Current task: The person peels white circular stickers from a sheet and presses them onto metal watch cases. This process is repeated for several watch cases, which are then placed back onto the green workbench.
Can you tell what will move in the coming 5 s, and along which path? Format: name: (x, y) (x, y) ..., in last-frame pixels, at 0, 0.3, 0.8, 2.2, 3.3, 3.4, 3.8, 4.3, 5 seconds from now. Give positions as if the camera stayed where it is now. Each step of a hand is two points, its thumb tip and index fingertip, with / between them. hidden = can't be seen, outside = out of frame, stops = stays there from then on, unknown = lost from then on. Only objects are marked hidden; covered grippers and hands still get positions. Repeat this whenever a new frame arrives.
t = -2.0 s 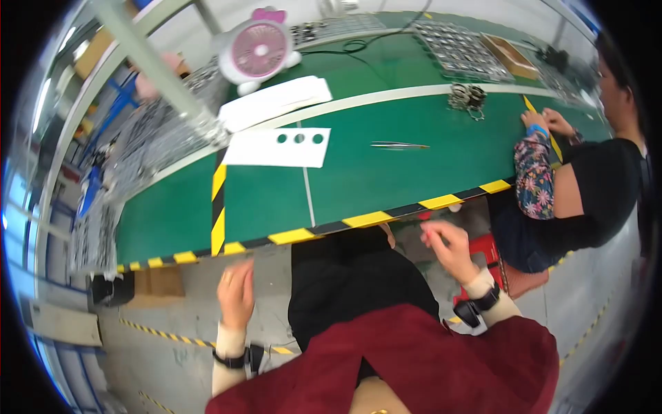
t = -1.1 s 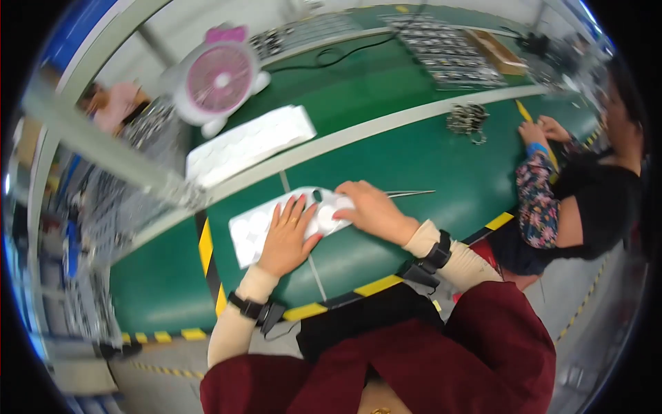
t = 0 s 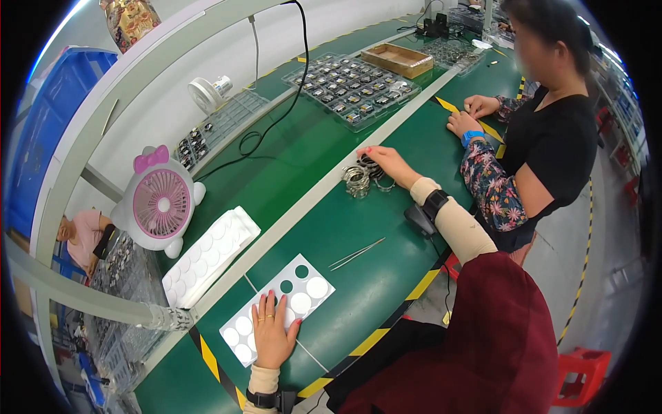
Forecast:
sheet of round white stickers: (278, 308) (276, 308) (283, 328) (287, 336) stops
pile of metal watch cases: (364, 175) (329, 206) (308, 223) (314, 216) stops
metal watch case: hidden hidden hidden (307, 225) (261, 302) (260, 302) (278, 317) (281, 310) (280, 310)
round white sticker: hidden hidden hidden (333, 333) (266, 284) (268, 287) (270, 306) (275, 304) (278, 305)
left hand: (296, 322)/(282, 298) (295, 321)/(282, 297) (305, 341)/(293, 316) (292, 231)/(286, 225) (240, 305)/(261, 291) (235, 305)/(258, 290) (245, 307)/(270, 296) (255, 301)/(275, 294) (255, 300)/(273, 295)
right hand: (370, 146)/(361, 152) (326, 177)/(318, 180) (332, 221)/(324, 208) (336, 337)/(334, 333) (267, 281)/(262, 278) (269, 287)/(263, 282) (269, 303)/(274, 305) (275, 302)/(274, 292) (277, 304)/(275, 291)

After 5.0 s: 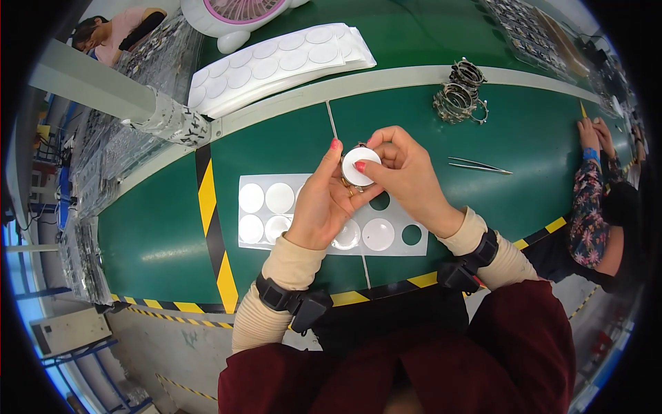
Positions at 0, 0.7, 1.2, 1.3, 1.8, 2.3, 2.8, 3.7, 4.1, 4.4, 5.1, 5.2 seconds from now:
metal watch case: (358, 174) (358, 174) (358, 170) (357, 169) (361, 176) (354, 166) (343, 148) (332, 154) (332, 153) (313, 145) (301, 143) (303, 142)
round white sticker: (361, 167) (362, 167) (359, 166) (358, 166) (363, 172) (354, 166) (371, 147) (352, 129) (347, 125) (347, 123) (362, 127) (368, 86)
left hand: (332, 143)/(359, 149) (334, 143)/(360, 149) (333, 144)/(357, 149) (335, 143)/(358, 148) (337, 143)/(362, 150) (325, 143)/(351, 147) (318, 143)/(333, 151) (308, 145)/(323, 155) (308, 144)/(323, 154) (291, 140)/(308, 147) (278, 141)/(296, 146) (279, 142)/(296, 146)
right hand: (362, 165)/(369, 145) (361, 167)/(369, 151) (347, 171)/(350, 150) (348, 172)/(348, 149) (353, 172)/(348, 155) (360, 172)/(352, 138) (375, 154)/(380, 143) (345, 109)/(353, 102) (349, 138)/(354, 122) (354, 136)/(354, 117) (361, 120)/(359, 111) (363, 99)/(359, 89)

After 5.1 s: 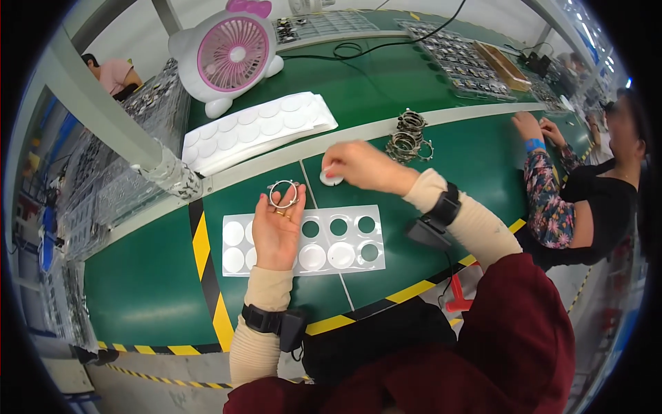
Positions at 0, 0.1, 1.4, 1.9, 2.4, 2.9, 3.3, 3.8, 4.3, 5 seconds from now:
sheet of round white stickers: (304, 240) (304, 240) (304, 240) (304, 240) (304, 240) (320, 259) (312, 262) (312, 231) stops
metal watch case: (282, 194) (284, 193) (295, 191) (391, 161) (460, 165) stops
metal watch case: hidden hidden hidden hidden hidden hidden hidden hidden (341, 153) (332, 200)
round white sticker: (331, 177) (333, 143) hidden hidden hidden hidden hidden hidden hidden hidden
round white sticker: (340, 255) (340, 255) (340, 255) (340, 255) (340, 255) (362, 265) (360, 272) (370, 289) (366, 283) (352, 176)
left hand: (263, 193)/(278, 196) (264, 194)/(279, 197) (278, 191)/(289, 191) (307, 192)/(325, 189) (298, 236)/(292, 231) (316, 265)/(303, 260) (315, 266)/(302, 261) (362, 156)/(372, 146) (337, 142)/(334, 143) (301, 185)/(339, 184)
right hand: (330, 172)/(328, 164) (331, 153)/(327, 145) (327, 169)/(321, 159) (383, 176)/(391, 153) (427, 177)/(421, 169) (363, 255)/(339, 226) (366, 277)/(340, 265) (374, 293)/(367, 288) (370, 289)/(363, 288) (358, 179)/(348, 179)

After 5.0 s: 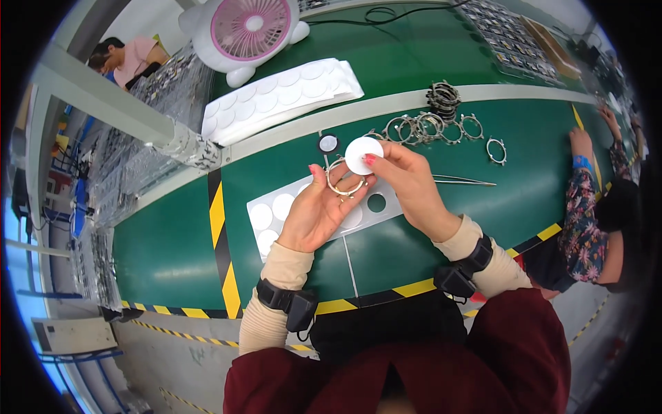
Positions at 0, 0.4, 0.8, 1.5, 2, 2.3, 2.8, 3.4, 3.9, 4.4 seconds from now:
metal watch case: (345, 178) (352, 182) (351, 183) (353, 188) (353, 189) (356, 192) (351, 191) (339, 183) (354, 196) (497, 149)
round white sticker: (363, 155) (353, 177) (354, 187) (354, 185) (354, 185) (359, 191) (353, 190) (341, 186) (322, 140) (322, 140)
left hand: (311, 160)/(355, 160) (322, 162)/(358, 165) (327, 164)/(360, 168) (332, 168)/(356, 167) (333, 167)/(356, 167) (336, 171)/(358, 170) (333, 171)/(357, 171) (321, 171)/(332, 186) (340, 182)/(355, 193) (361, 188)/(380, 189)
right hand: (372, 158)/(362, 156) (360, 181)/(359, 175) (356, 189)/(359, 171) (355, 188)/(360, 168) (356, 189)/(361, 171) (348, 187)/(348, 172) (351, 197)/(341, 177) (356, 180)/(352, 168) (354, 197)/(346, 172) (487, 151)/(496, 133)

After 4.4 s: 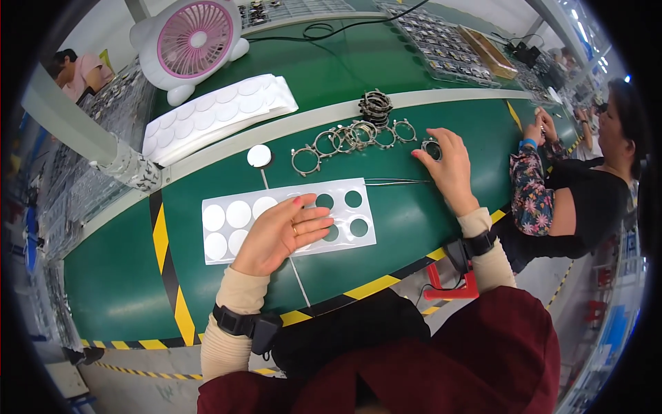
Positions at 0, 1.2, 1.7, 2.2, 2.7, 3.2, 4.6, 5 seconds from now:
sheet of round white stickers: (289, 220) (282, 222) (293, 235) (324, 250) (331, 262) (311, 250) stops
metal tweezers: (397, 181) (397, 181) (401, 183) (417, 174) stops
metal watch case: (305, 159) (305, 159) (305, 159) (305, 159) (305, 159) (278, 168) (293, 197) (293, 199)
round white sticker: (265, 207) (265, 207) (265, 207) (318, 235) (343, 249) (318, 244) (295, 194) (295, 197)
left hand: (299, 197)/(318, 198) (98, 312)/(102, 312) (264, 279)/(259, 247) (308, 288)/(305, 256) (292, 248)/(291, 230) (272, 160)/(273, 146) (270, 179)/(287, 180) (270, 178)/(287, 179)
right hand: (421, 151)/(429, 133) (343, 206)/(344, 204) (369, 193)/(364, 176) (326, 244)/(312, 224) (328, 254)/(324, 245) (325, 247)/(320, 236) (296, 197)/(301, 180) (293, 196)/(294, 175)

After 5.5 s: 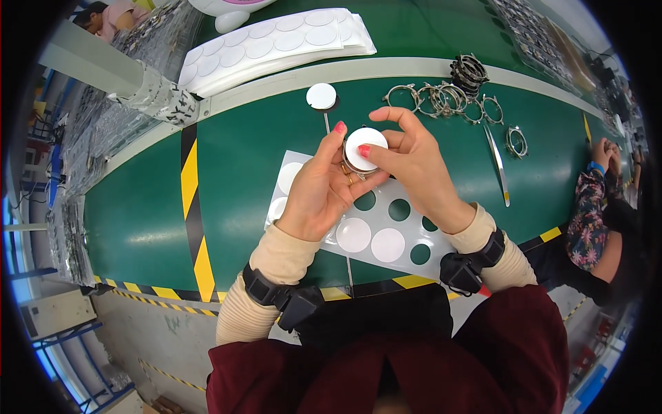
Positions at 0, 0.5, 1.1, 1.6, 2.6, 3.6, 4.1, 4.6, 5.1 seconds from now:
sheet of round white stickers: (360, 215) (360, 215) (360, 215) (360, 215) (360, 215) (358, 213) (374, 209) (383, 212) (396, 207)
metal watch case: (361, 157) (361, 157) (362, 159) (358, 157) (334, 139) (522, 140) stops
metal watch case: (401, 99) (401, 99) (401, 99) (401, 99) (401, 99) (401, 99) (401, 99) (401, 99) (362, 111)
round white sticker: (365, 149) (363, 153) (364, 157) (358, 154) (331, 76) (324, 96) (324, 96) (324, 96) hidden
round white sticker: (353, 207) (353, 207) (353, 207) (353, 207) (353, 207) (353, 207) (344, 195) (374, 222) (377, 265)
left hand: (337, 126)/(359, 134) (338, 128)/(358, 135) (337, 131)/(357, 135) (334, 128)/(360, 137) (311, 128)/(327, 138) (318, 193)/(314, 179) (320, 216)/(314, 201) (317, 185)/(313, 166) (351, 104)/(351, 96)
right hand: (366, 152)/(369, 120) (361, 157)/(368, 128) (353, 149)/(355, 132) (352, 164)/(345, 141) (342, 95)/(344, 84) (440, 158)/(458, 118) (363, 194)/(340, 158) (372, 229)/(362, 215) (378, 252)/(375, 246)

